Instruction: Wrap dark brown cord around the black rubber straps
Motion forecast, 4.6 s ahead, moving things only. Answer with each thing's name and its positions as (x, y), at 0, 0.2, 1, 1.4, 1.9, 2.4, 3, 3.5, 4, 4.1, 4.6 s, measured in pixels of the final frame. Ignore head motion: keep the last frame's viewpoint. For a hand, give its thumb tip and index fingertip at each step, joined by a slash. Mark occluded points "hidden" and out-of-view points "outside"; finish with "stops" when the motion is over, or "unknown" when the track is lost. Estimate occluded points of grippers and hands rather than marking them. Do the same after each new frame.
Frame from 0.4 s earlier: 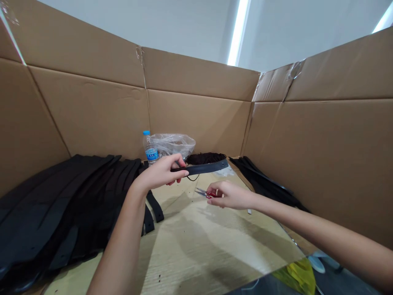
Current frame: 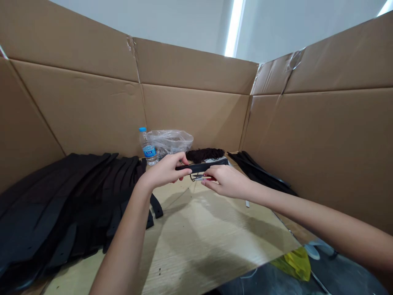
black rubber strap: (199, 167) (200, 167) (200, 169) (201, 170) (201, 171) (201, 168) (198, 166) (197, 164) (198, 162) (200, 161) (209, 156)
red thread snips: (205, 178) (205, 177) (205, 176) (206, 176) (206, 177) (212, 188) (228, 197) (229, 200) stops
white lighter: (247, 202) (247, 202) (247, 202) (247, 202) (247, 202) (247, 202) (247, 202) (248, 198) (249, 195) (250, 194) (264, 186)
dark brown cord: (193, 179) (194, 178) (197, 178) (196, 179) (196, 179) (190, 201) (190, 201) (194, 199) (195, 197) (196, 197) (205, 195)
left hand: (192, 171)/(186, 168) (194, 171)/(188, 168) (195, 172)/(191, 170) (195, 172)/(191, 170) (196, 173)/(190, 170) (193, 171)/(187, 168) (190, 169)/(185, 167) (189, 168)/(181, 166) (190, 167)/(182, 165) (192, 166)/(183, 164) (199, 163)/(191, 161)
right hand: (202, 181)/(207, 183) (201, 180)/(208, 183) (199, 180)/(213, 189) (199, 180)/(213, 189) (200, 180)/(212, 189) (210, 189)/(217, 193) (225, 194)/(229, 199) (225, 192)/(231, 199) (241, 192)/(246, 194) (240, 190)/(245, 193) (252, 187)/(252, 192)

